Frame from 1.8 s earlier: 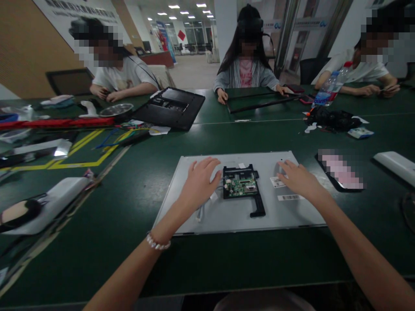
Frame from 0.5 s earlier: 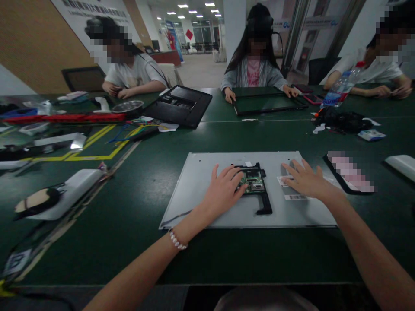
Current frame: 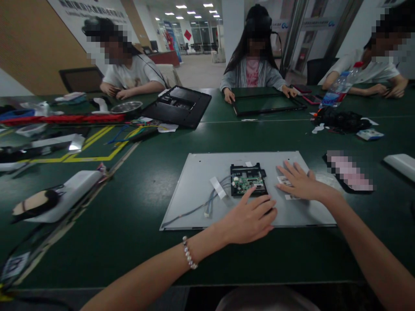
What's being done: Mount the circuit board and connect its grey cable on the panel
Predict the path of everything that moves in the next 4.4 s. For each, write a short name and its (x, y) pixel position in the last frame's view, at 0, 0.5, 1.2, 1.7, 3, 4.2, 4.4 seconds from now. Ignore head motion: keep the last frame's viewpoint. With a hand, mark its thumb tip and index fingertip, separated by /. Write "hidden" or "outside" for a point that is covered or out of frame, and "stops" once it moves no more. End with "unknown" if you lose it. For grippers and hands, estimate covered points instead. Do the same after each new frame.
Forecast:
circuit board in black bracket: (248, 182) (248, 182) (248, 182) (248, 182) (248, 182) (187, 163) (185, 162)
left hand: (273, 228)/(275, 216) (271, 228)/(276, 214) (273, 232)/(283, 224) (275, 236)/(284, 226) (247, 195)/(246, 176) (192, 148)/(191, 139) (192, 147)/(193, 141)
right hand: (277, 184)/(278, 167) (277, 184)/(277, 167) (286, 199)/(276, 179) (261, 192)/(254, 176) (225, 190)/(222, 172) unknown

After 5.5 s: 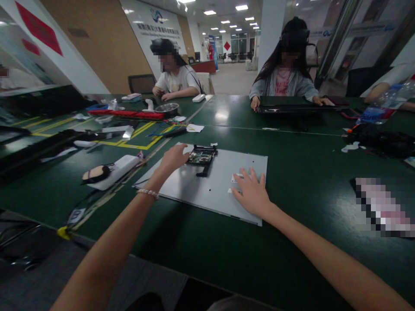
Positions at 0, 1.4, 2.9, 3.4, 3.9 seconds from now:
grey metal display panel: (211, 178) (211, 178) (210, 180) (216, 182) (229, 189)
long white tape strip: (189, 149) hidden (205, 141) stops
left hand: (188, 153)/(188, 147) (209, 145)/(211, 139) (175, 152)/(172, 153) (173, 152)/(172, 153) (186, 159)/(179, 162)

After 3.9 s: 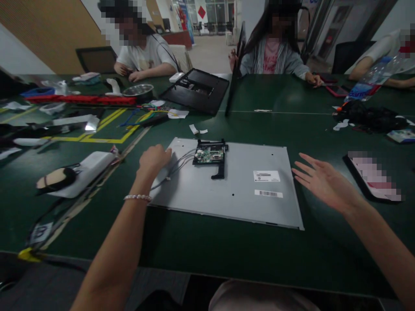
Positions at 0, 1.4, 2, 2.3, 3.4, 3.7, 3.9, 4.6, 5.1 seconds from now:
grey metal display panel: (226, 179) (255, 184) (263, 195) stops
circuit board in black bracket: (210, 155) (210, 155) (239, 159) (239, 161) (255, 174) (258, 177) (259, 177) (266, 178) (267, 178)
left hand: (172, 151)/(164, 155) (194, 155)/(185, 161) (230, 170)/(230, 144) (233, 174)/(236, 146) (241, 186)/(243, 154) (244, 190)/(246, 157) (244, 191)/(248, 158) (244, 201)/(255, 174) (247, 200)/(254, 176)
right hand: (313, 161)/(301, 155) (322, 167)/(322, 152) (298, 181)/(298, 167) (298, 181)/(297, 167) (292, 188)/(288, 168) (297, 188)/(292, 168) (273, 168)/(269, 155) (194, 144)/(196, 137) (199, 139)/(202, 133)

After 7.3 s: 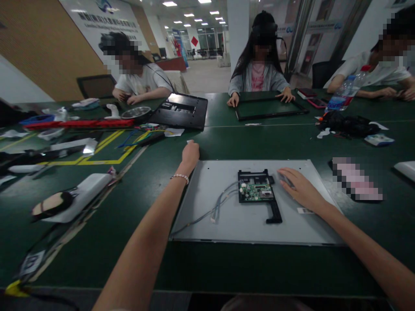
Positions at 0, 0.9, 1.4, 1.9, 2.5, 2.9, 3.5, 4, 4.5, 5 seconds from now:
long white tape strip: (190, 142) (205, 146) (233, 169) (231, 169) stops
short white tape piece: hidden hidden (245, 167) (251, 163) (278, 171) (279, 171) (278, 168) (265, 168) (262, 171) (262, 171)
left hand: (196, 149)/(197, 151) (203, 148)/(208, 146) (234, 169)/(239, 164) (229, 170)/(234, 166) (243, 182)/(244, 170) (249, 200)/(248, 169) (247, 204)/(248, 170) (248, 205)/(251, 171) unknown
right hand: (282, 183)/(276, 173) (283, 183)/(276, 169) (252, 172)/(246, 165) (254, 162)/(248, 162) (284, 172)/(278, 173) (281, 174)/(276, 171) (283, 172)/(277, 170) (269, 169)/(263, 169) (266, 174)/(260, 175) (268, 175)/(260, 175)

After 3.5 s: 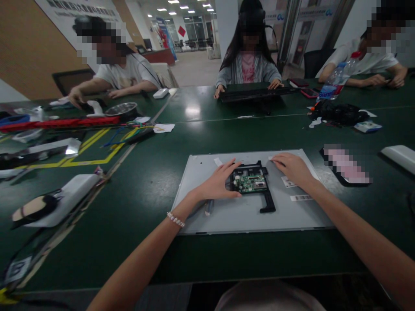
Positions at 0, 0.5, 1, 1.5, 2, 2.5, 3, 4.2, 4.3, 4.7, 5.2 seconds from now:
long white tape strip: (218, 162) (218, 162) (218, 162) (218, 162) (218, 162) (213, 166) (209, 169) (207, 173) (209, 172) (216, 189) (216, 187)
short white tape piece: (270, 159) (257, 159) (254, 163) stops
right hand: (276, 163)/(270, 162) (261, 161)/(255, 161) (259, 166)/(253, 168) (260, 166)/(253, 168) (258, 167)/(253, 168) (266, 162)/(260, 161) (267, 164)/(261, 164) (267, 164)/(259, 163) (266, 165)/(258, 164) (248, 187)/(237, 181) (230, 208)/(221, 206)

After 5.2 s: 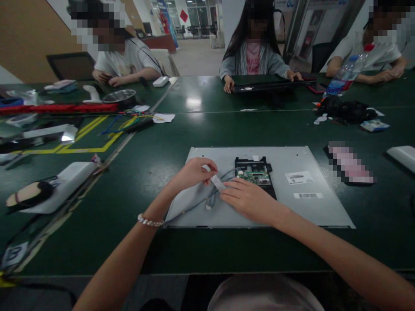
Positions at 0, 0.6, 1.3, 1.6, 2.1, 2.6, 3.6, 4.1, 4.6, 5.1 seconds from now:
long white tape strip: (216, 181) (218, 183) (221, 187) (222, 187) (222, 193) stops
left hand: (219, 174)/(218, 174) (216, 177)/(220, 177) (220, 185)/(220, 184) (222, 187)/(221, 184) (221, 187)/(219, 186) (218, 185)/(220, 186) (223, 189)/(220, 184) (219, 184)/(218, 182) stops
right hand: (230, 202)/(221, 200) (228, 200)/(223, 200) (228, 207)/(221, 201) (228, 209)/(221, 201) (231, 215)/(223, 210) (234, 213)/(226, 210) (234, 214)/(227, 210) (231, 212)/(224, 210) (232, 213)/(226, 211) (232, 218)/(228, 216)

